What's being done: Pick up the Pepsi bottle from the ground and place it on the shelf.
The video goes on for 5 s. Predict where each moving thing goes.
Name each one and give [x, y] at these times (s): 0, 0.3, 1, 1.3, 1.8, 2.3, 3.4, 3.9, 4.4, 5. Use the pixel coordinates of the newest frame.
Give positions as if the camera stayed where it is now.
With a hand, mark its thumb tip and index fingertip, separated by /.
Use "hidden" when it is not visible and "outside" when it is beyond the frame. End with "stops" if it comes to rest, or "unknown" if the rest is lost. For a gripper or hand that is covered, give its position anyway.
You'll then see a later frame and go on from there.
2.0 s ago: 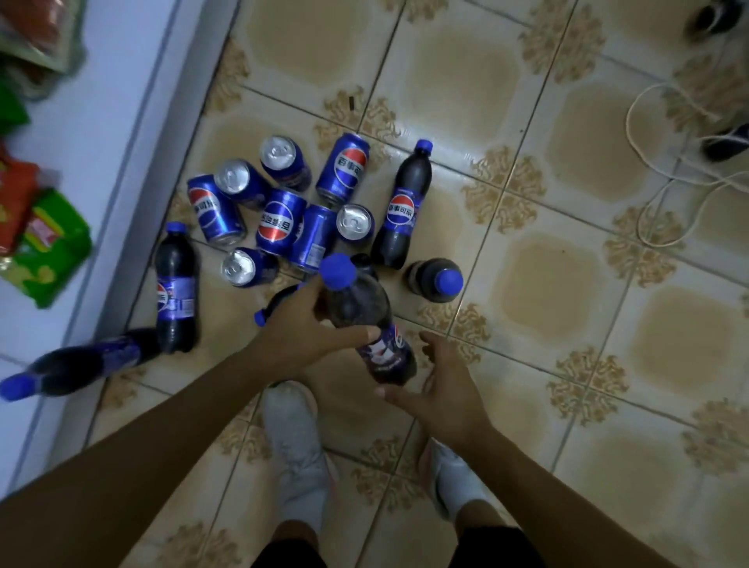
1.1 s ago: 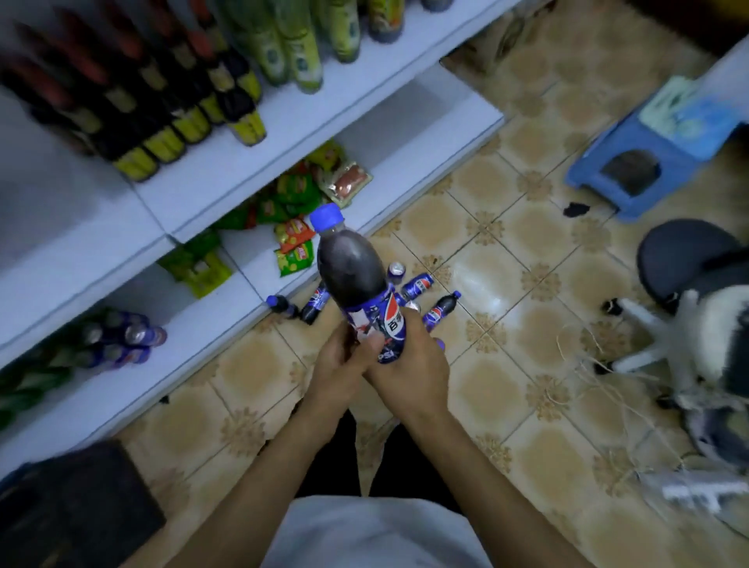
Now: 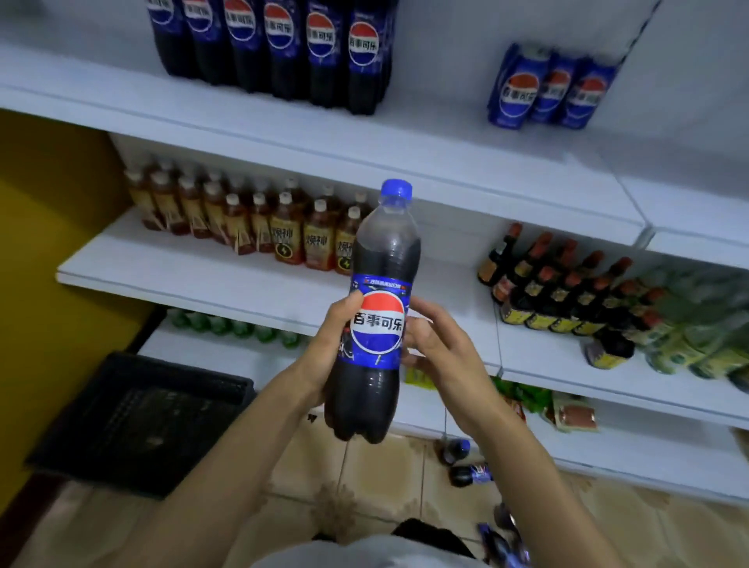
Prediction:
Pepsi bottle with blue cap: [377, 316] [363, 203] [453, 41] [429, 44] [417, 37] [419, 39] [416, 30] stops
left hand: [373, 303]/[401, 319] [350, 163]/[393, 199] [417, 52]/[390, 10] [370, 101]/[369, 32] [368, 104]/[369, 38] [367, 105]/[370, 38] [468, 264]/[454, 180] [558, 525]/[558, 442] outside outside
right hand: [411, 318]/[398, 299] [383, 204]/[383, 188] [428, 38]/[448, 22] [411, 52]/[432, 33] [401, 48]/[423, 25] [398, 82]/[421, 58] [511, 256]/[537, 228] outside outside outside

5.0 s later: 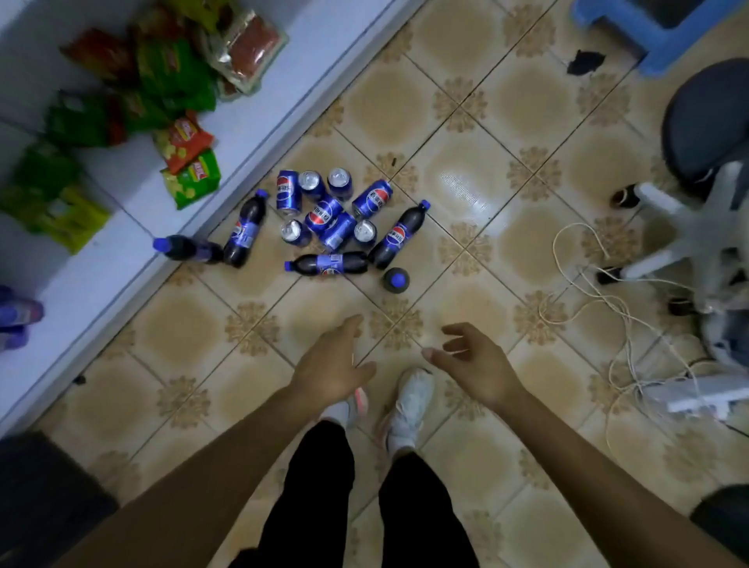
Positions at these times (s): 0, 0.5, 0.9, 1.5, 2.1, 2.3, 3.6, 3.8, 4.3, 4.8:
Pepsi bottle with blue cap: [396, 280] [396, 280] [405, 284] [515, 317] hidden hidden hidden hidden hidden hidden
left hand: [378, 364]/[359, 312] [407, 304]/[394, 264] [411, 277]/[397, 242] [483, 250]/[436, 208] unknown
right hand: [424, 351]/[439, 330] [418, 328]/[431, 319] [407, 334]/[435, 299] [487, 391]/[476, 351] unknown

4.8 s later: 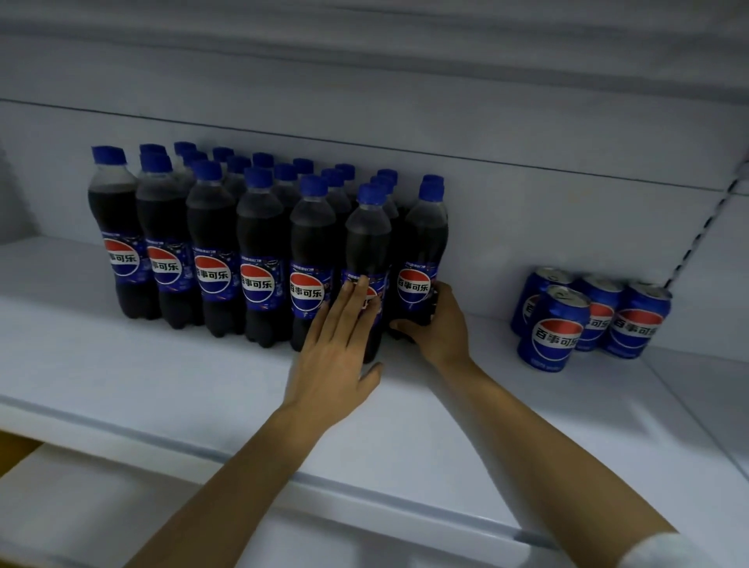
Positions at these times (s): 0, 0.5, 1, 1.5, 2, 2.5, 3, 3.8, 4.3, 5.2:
left hand: [377, 367]/[369, 299] [436, 429]/[411, 342] outside outside outside outside outside outside outside unknown
right hand: [389, 327]/[422, 289] [435, 415]/[468, 366] outside unknown

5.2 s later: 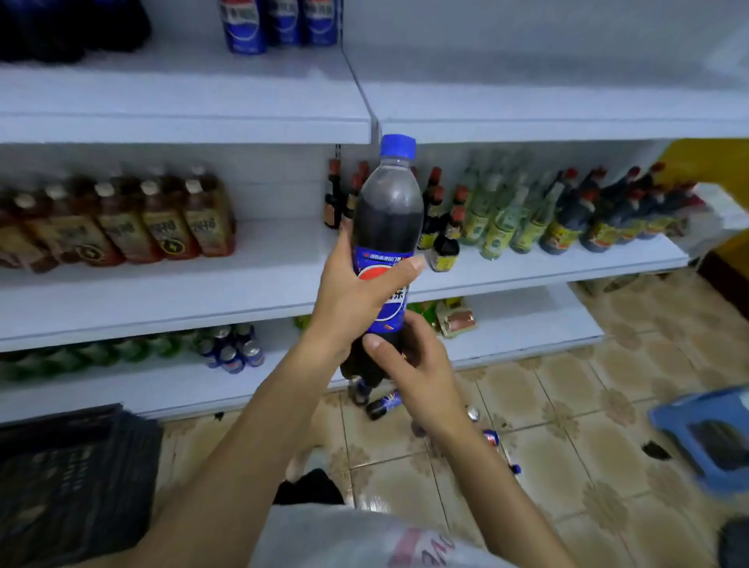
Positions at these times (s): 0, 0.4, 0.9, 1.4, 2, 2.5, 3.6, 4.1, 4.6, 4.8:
Pepsi bottle with blue cap: [383, 263] [222, 125] outside outside outside outside stops
left hand: [418, 265]/[390, 234] [250, 118]/[216, 78] outside outside outside outside [505, 386]/[505, 387] [567, 407]/[559, 404] [567, 444]/[547, 439] [538, 484]/[520, 470]
right hand: [370, 340]/[375, 317] [206, 210]/[224, 174] [17, 8]/outside [62, 20]/outside [76, 21]/outside [167, 52]/[181, 36] [604, 462]/[585, 466] [632, 459]/[619, 469] [633, 446]/[633, 445] [591, 448]/[594, 446]

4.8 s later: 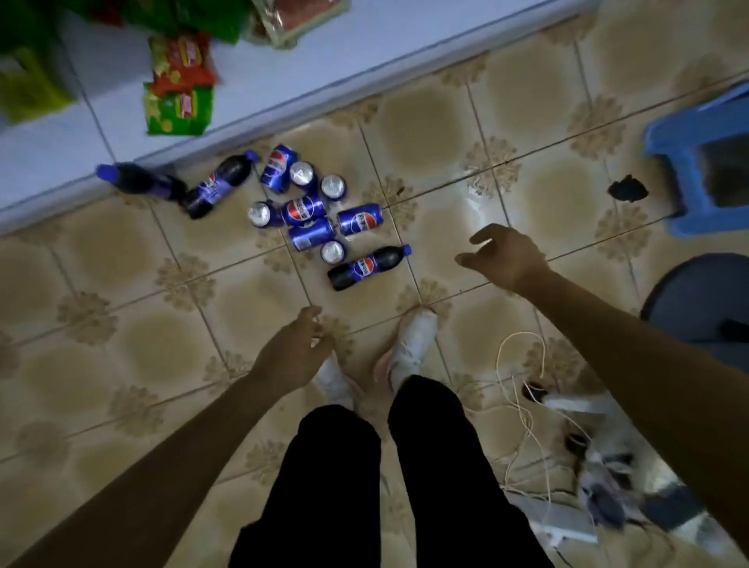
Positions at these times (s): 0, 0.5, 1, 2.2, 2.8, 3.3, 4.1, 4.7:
Pepsi bottle with blue cap: [367, 267] [364, 267] [378, 288] outside hidden hidden hidden hidden
left hand: [335, 331]/[322, 304] [354, 293]/[330, 270] [355, 315]/[339, 289] outside unknown
right hand: [453, 256]/[470, 244] [381, 282]/[376, 249] [393, 291]/[379, 270] outside unknown

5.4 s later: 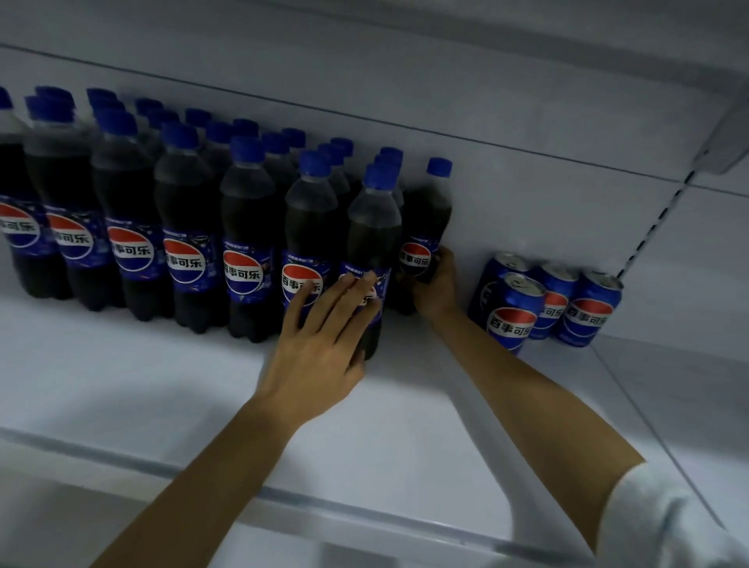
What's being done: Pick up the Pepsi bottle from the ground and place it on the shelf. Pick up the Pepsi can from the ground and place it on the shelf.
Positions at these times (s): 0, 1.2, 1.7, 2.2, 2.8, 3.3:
left hand: [354, 342]/[368, 295] [360, 350]/[373, 305] outside/[546, 559] unknown
right hand: [400, 279]/[427, 253] [392, 330]/[431, 303] outside unknown

